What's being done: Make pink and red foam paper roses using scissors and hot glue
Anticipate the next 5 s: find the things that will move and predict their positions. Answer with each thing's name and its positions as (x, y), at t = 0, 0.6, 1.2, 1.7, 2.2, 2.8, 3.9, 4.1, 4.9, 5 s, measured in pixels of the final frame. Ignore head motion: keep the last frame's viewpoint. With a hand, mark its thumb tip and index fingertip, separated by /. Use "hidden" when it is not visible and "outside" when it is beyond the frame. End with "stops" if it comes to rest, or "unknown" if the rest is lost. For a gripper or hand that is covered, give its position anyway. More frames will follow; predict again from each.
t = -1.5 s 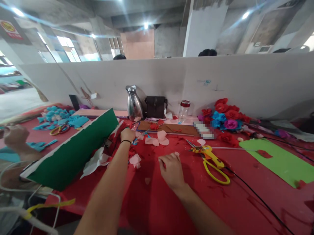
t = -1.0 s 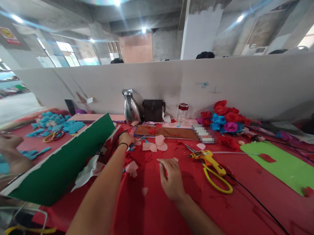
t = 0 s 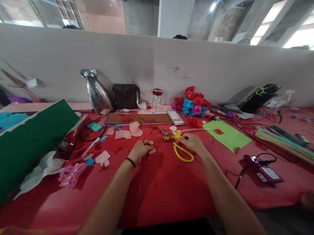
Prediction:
yellow hot glue gun: (178, 136) (175, 139) (167, 147) (167, 145) (169, 145) (174, 137) (184, 135) stops
wire stem with red foam bud: (143, 145) (138, 145) (140, 144) (141, 144) (141, 144) (136, 137) (155, 128) (160, 130) (166, 131) (166, 131)
small pink foam petal: (152, 150) (150, 150) (150, 151) (150, 151) (150, 152) (146, 148) (171, 132) (174, 129) (171, 131) (171, 131)
left hand: (155, 148)/(151, 148) (151, 148)/(148, 150) (151, 150)/(148, 150) (152, 151)/(149, 151) (152, 150)/(148, 151) (146, 148)/(144, 146) (159, 133)/(160, 136) (161, 133)/(161, 139) (168, 137)/(165, 140) (168, 137)/(164, 140)
right hand: (179, 139)/(184, 143) (172, 142)/(173, 150) (163, 151)/(162, 154) (164, 149)/(163, 151) (164, 150)/(167, 152) (170, 139)/(174, 147) (172, 129)/(170, 130) (175, 126)/(173, 130) (173, 128)/(170, 128) (173, 127)/(169, 127)

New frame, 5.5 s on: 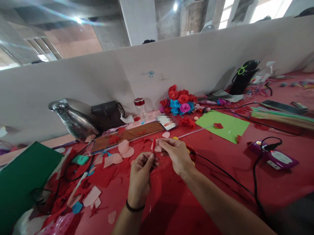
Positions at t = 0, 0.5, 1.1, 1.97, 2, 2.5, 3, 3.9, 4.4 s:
wire stem with red foam bud: (153, 147) (154, 147) (145, 145) (139, 147) (139, 148) (138, 150) stops
small pink foam petal: (158, 146) (157, 146) (148, 143) (142, 145) (142, 145) (141, 148) stops
left hand: (156, 155)/(154, 157) (155, 155)/(156, 157) (146, 153)/(147, 153) (140, 154)/(138, 155) (140, 154)/(138, 155) (140, 155)/(138, 154) (133, 154)/(131, 151) (138, 156)/(137, 157) (138, 157)/(138, 159)
right hand: (158, 141)/(156, 142) (158, 141)/(157, 142) (153, 153)/(153, 148) (144, 165)/(144, 166) (143, 165)/(144, 166) (143, 166)/(145, 169) stops

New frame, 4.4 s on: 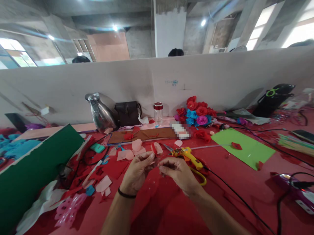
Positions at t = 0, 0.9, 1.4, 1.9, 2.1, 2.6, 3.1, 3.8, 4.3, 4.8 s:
wire stem with red foam bud: (155, 151) (158, 148) (162, 148) (164, 148) (162, 149) (163, 148) (166, 150) (162, 149) (171, 149) (157, 147)
small pink foam petal: (158, 148) (162, 147) (166, 148) (168, 148) (167, 148) (167, 149) (168, 150) (163, 148) (171, 149) (158, 145)
left hand: (157, 157)/(155, 159) (160, 155)/(160, 157) (163, 155)/(162, 157) (164, 154)/(163, 157) (160, 152)/(160, 158) (163, 154)/(161, 159) (166, 156)/(165, 158) (166, 158)/(162, 156) (175, 160)/(172, 158) (160, 154)/(157, 152)
right hand: (158, 168)/(158, 169) (159, 167)/(158, 168) (171, 155)/(169, 157) (171, 155)/(171, 155) (170, 156)/(170, 156) (169, 155)/(169, 156) (169, 156)/(167, 157) (174, 162)/(167, 158) (171, 156)/(172, 155) (165, 157)/(162, 159)

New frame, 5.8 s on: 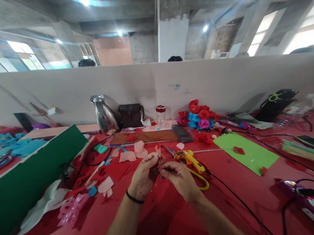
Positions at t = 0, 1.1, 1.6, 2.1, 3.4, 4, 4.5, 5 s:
wire stem with red foam bud: (158, 151) (160, 151) (165, 146) (167, 144) (156, 158) (151, 143) (167, 145) (174, 145)
small pink foam petal: (159, 151) (160, 151) (166, 145) (167, 143) hidden (151, 142) (168, 143) (174, 144)
rounded pink foam petal: (132, 157) (132, 157) (132, 157) hidden (161, 167) (170, 154) (176, 157) (174, 158)
left hand: (159, 157)/(159, 157) (159, 153)/(156, 156) (115, 148)/(114, 160) unknown
right hand: (159, 172)/(159, 175) (161, 169)/(160, 172) (166, 166)/(166, 166) (168, 165)/(168, 165) (163, 165)/(162, 170) (177, 156)/(177, 156) (180, 157)/(183, 152) (178, 159)/(177, 159)

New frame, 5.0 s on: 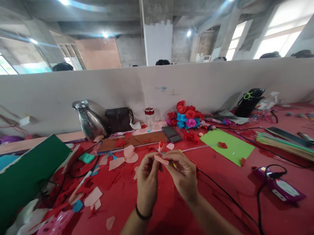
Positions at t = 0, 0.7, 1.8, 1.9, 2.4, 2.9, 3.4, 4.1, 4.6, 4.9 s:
wire stem with red foam bud: (161, 148) (163, 154) (164, 167) (164, 168) (161, 165) (156, 163) (157, 164) (142, 158) (126, 146) (134, 146)
small pink foam petal: (160, 147) hidden hidden hidden hidden hidden hidden hidden hidden (134, 146)
rounded pink foam petal: (161, 160) (160, 159) (160, 170) (160, 171) (156, 167) (153, 167) (153, 168) (141, 165) (128, 152) (136, 153)
left hand: (160, 159)/(160, 159) (159, 162)/(159, 164) (165, 170)/(163, 175) (165, 172)/(162, 174) (162, 171)/(158, 170) (160, 171)/(158, 171) (160, 172)/(159, 172) (149, 167)/(148, 170) (133, 156)/(130, 160) (137, 158)/(136, 161)
right hand: (165, 161)/(163, 161) (163, 163)/(162, 162) (167, 159)/(157, 160) (168, 158)/(156, 160) (180, 174)/(165, 178) (185, 148)/(176, 168) (175, 144)/(152, 158) (172, 154)/(177, 177) (141, 195)/(155, 206) (145, 166)/(152, 156)

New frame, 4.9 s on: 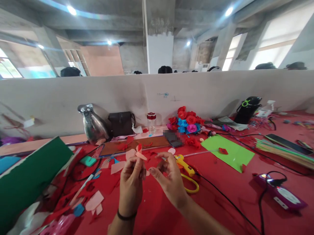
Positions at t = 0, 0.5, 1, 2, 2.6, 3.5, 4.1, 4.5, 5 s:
yellow hot glue gun: (184, 164) (184, 164) (184, 164) (191, 155) (192, 160) stops
scissors with yellow and red handles: (183, 176) (183, 176) (183, 176) (183, 176) (167, 179) (136, 210) (126, 206) (127, 205) (131, 203)
wire stem with red foam bud: (139, 149) (140, 150) (142, 156) (130, 157) (132, 157) (124, 161) (126, 159) (126, 158) (122, 155)
small pink foam petal: (139, 149) (140, 148) (143, 155) hidden hidden hidden hidden hidden (122, 154)
rounded pink foam petal: (141, 156) (155, 164) (151, 171) (139, 164) (142, 163) (135, 158) (139, 158) (140, 157) (137, 158)
left hand: (142, 161)/(141, 164) (146, 163)/(148, 157) (152, 168)/(151, 170) (140, 162)/(137, 165) (141, 163)/(136, 166) (134, 159)/(132, 162) (138, 159)/(135, 164) (140, 159)/(137, 163) (138, 160)/(134, 164)
right hand: (149, 169)/(156, 159) (156, 165)/(156, 167) (156, 183)/(157, 186) (194, 162)/(196, 163) (188, 186)/(183, 177) (174, 202)/(161, 231) (175, 191)/(154, 196) (177, 189)/(155, 199) (175, 185)/(159, 202)

